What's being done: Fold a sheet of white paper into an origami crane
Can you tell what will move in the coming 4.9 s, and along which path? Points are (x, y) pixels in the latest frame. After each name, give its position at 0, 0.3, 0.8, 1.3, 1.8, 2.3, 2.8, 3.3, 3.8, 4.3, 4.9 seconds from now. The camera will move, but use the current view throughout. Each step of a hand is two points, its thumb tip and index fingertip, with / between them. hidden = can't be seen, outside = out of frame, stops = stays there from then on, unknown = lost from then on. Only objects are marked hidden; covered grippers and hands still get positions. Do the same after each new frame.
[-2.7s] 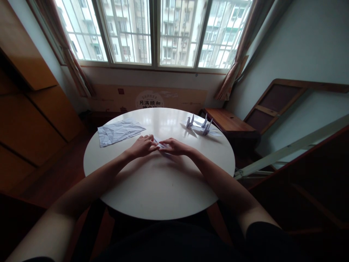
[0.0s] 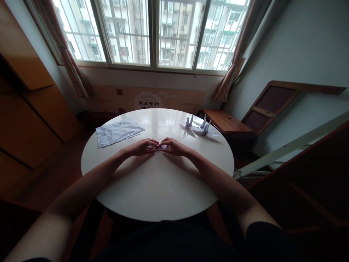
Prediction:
right hand: (162, 150)/(157, 148) (161, 149)/(158, 145) (162, 151)/(159, 147) (162, 150)/(160, 147) (162, 151)/(159, 148) (162, 150)/(160, 148) (161, 147)/(161, 148) (163, 148)/(160, 148) (165, 148)/(168, 151) (164, 143)/(164, 146) (162, 151)/(158, 148)

